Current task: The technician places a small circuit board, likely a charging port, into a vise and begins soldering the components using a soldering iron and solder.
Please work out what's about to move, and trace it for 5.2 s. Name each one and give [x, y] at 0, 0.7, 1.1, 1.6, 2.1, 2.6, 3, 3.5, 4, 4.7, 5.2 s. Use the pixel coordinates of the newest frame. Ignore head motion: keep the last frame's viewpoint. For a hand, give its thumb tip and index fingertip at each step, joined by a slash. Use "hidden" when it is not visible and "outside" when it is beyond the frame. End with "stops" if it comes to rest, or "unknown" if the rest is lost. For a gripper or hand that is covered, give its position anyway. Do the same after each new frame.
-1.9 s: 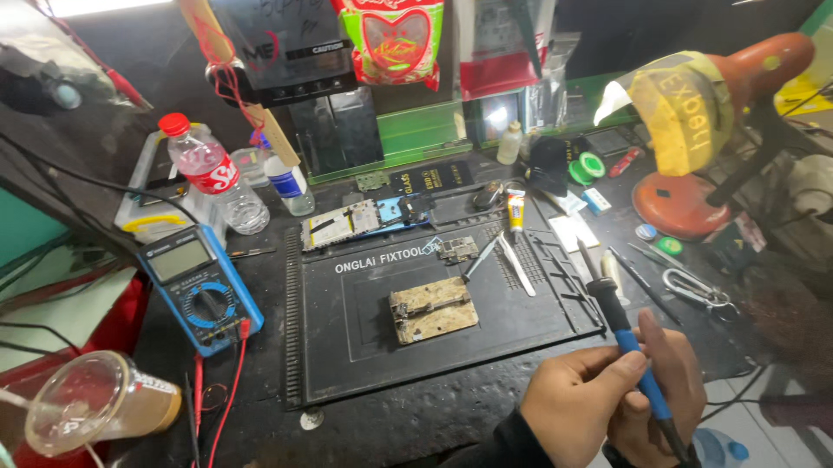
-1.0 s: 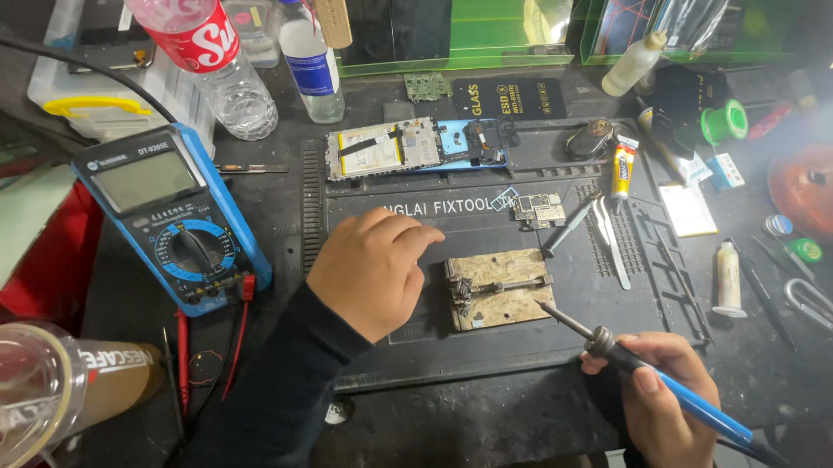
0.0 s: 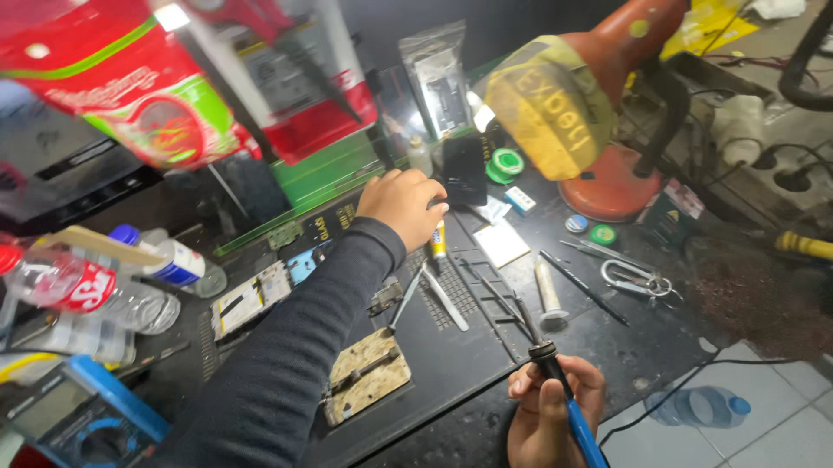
blue-handled soldering iron: [562, 387] [584, 399] [598, 411] [493, 466] outside outside outside [484, 433] [465, 432] [458, 436] [452, 434]
green solder wire spool: [504, 165] [467, 211] [438, 246] outside outside outside [359, 453] [379, 440] [382, 441] [380, 444] [373, 444]
left hand: [443, 206]/[439, 201] [608, 20]/[629, 3] [462, 259]/[467, 215] outside/[388, 441] outside outside/[307, 466] outside/[312, 433] [374, 440]/[329, 432] [379, 429]/[337, 442] [380, 440]/[343, 439] [383, 445]/[348, 422]
right hand: [556, 382]/[560, 360] [581, 396]/[592, 380] [589, 408]/[588, 386] outside/[465, 461] outside outside/[469, 436] outside/[472, 438] [459, 429]/[467, 414] [445, 438]/[447, 420] [434, 443]/[434, 422] [427, 439]/[431, 422]

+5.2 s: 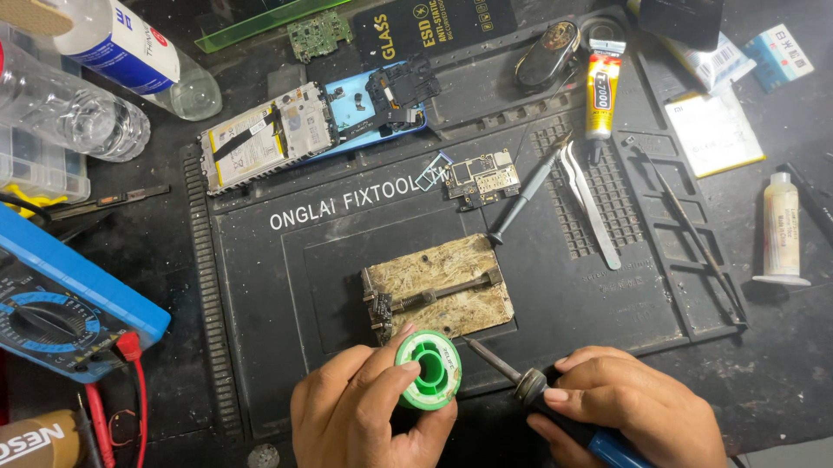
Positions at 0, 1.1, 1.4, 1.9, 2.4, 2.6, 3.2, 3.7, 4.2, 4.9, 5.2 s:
blue-handled soldering iron: [583, 429] [580, 430] [579, 432] [578, 433] [588, 445] [597, 465] outside outside stops
green solder wire spool: [426, 369] [432, 366] [432, 366] [430, 367] [398, 393] [302, 386] [310, 209] [308, 233] [296, 231] [301, 229] [309, 229]
left hand: [447, 385]/[411, 361] [447, 375]/[409, 328] [450, 378]/[409, 326] [446, 377]/[401, 331] [434, 412]/[366, 358] [345, 401]/[290, 359] [316, 233]/[317, 188] [324, 249]/[308, 201] [326, 242]/[287, 202] [330, 241]/[297, 205] [337, 245]/[304, 207]
right hand: [531, 413]/[549, 400] [523, 412]/[545, 404] [522, 412]/[543, 406] [523, 415]/[547, 404] [532, 420]/[555, 411] [537, 433]/[562, 427] [550, 464]/[593, 453] [571, 432]/[609, 438] [572, 426]/[608, 436] stops

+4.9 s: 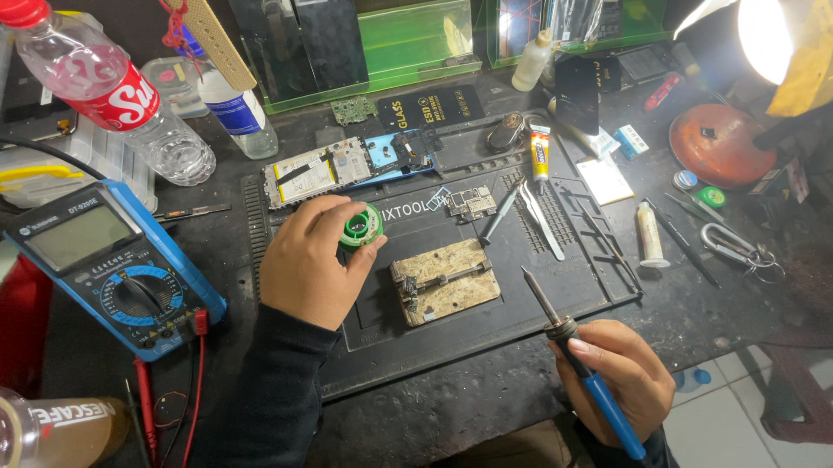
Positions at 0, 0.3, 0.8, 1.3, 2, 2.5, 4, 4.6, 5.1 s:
blue-handled soldering iron: [586, 373] [586, 374] [586, 374] [585, 374] [581, 369] [581, 369] [718, 403] [810, 452] [831, 460]
green solder wire spool: [359, 226] [362, 228] [364, 229] [360, 233] [363, 232] [364, 233] [614, 172] [615, 185] [615, 185]
left hand: [378, 236]/[359, 209] [381, 241]/[361, 212] [384, 243]/[363, 212] [371, 243]/[361, 213] [376, 248]/[365, 213] [377, 247]/[366, 212] [600, 198]/[626, 156] [694, 242]/[620, 248] [673, 269]/[636, 271]
right hand: [552, 354]/[572, 342] [550, 352]/[572, 343] [551, 355]/[573, 344] [551, 353]/[571, 341] [549, 351]/[566, 338] [548, 350]/[567, 333] [674, 376]/[718, 365] [760, 416]/[823, 419] [771, 419]/[825, 424]

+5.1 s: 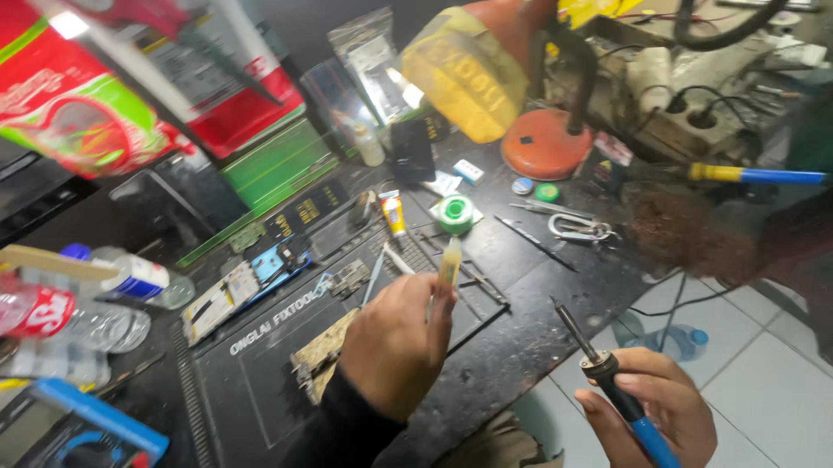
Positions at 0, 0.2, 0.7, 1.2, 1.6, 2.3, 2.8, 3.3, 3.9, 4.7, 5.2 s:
blue-handled soldering iron: [633, 413] [542, 401] [414, 405] [407, 416] stops
yellowish flux syringe: [446, 273] [329, 391] [308, 439] [320, 434] stops
left hand: [447, 294]/[437, 302] [323, 411]/[322, 385] [292, 467]/[285, 432] [302, 459]/[291, 431] stops
right hand: [584, 390]/[619, 380] [508, 388]/[519, 371] [405, 406]/[401, 395] [397, 421]/[391, 404] [398, 419]/[392, 402] [399, 420]/[394, 402] [396, 422]/[391, 403] stops

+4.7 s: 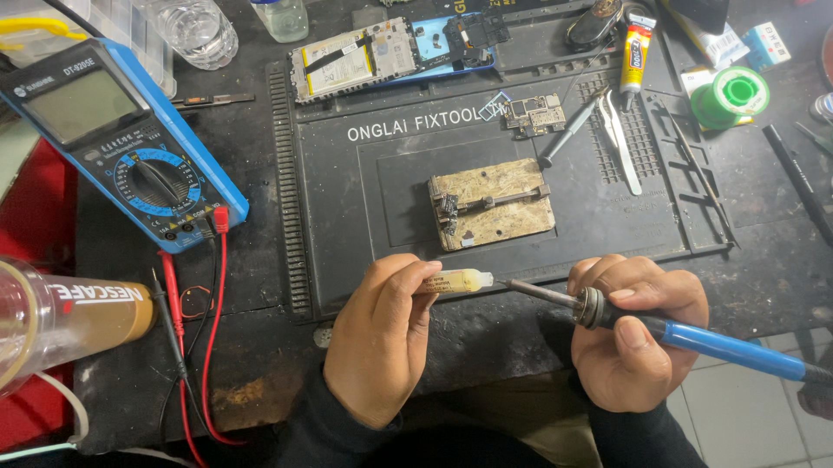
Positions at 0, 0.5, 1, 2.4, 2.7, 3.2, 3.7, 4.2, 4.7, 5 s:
blue-handled soldering iron: [655, 329] [653, 330] [649, 328] [816, 383] outside outside [771, 375] [610, 280] [592, 226] [586, 225]
yellowish flux syringe: [452, 281] [451, 280] [451, 279] [428, 282] [685, 201] [775, 186] [766, 187] stops
left hand: [428, 297]/[434, 264] [426, 297]/[433, 265] [426, 298]/[433, 263] [461, 299]/[444, 272] [742, 234]/[724, 217] [805, 197]/[782, 136] [476, 139]/[456, 129] [391, 204]/[417, 146] [453, 266]/[421, 167] [451, 258]/[421, 171]
right hand: [626, 328]/[623, 301] [624, 332]/[622, 304] [620, 328]/[618, 300] [784, 368]/[794, 346] outside outside [711, 344]/[750, 332] [571, 259]/[581, 255] [565, 201]/[577, 221] [559, 197]/[569, 220]

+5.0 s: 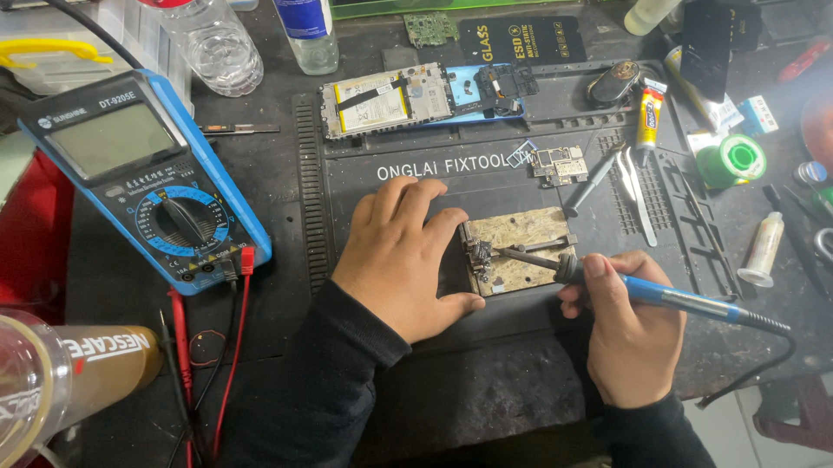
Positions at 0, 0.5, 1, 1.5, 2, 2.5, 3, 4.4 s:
blue-handled soldering iron: [622, 283] [693, 296] outside outside outside [825, 354] [815, 353] [804, 356]
right hand: [595, 254]/[603, 277] [691, 273]/[662, 293] outside/[799, 395] outside outside/[821, 387] outside/[800, 339] outside/[790, 344] outside/[783, 350]

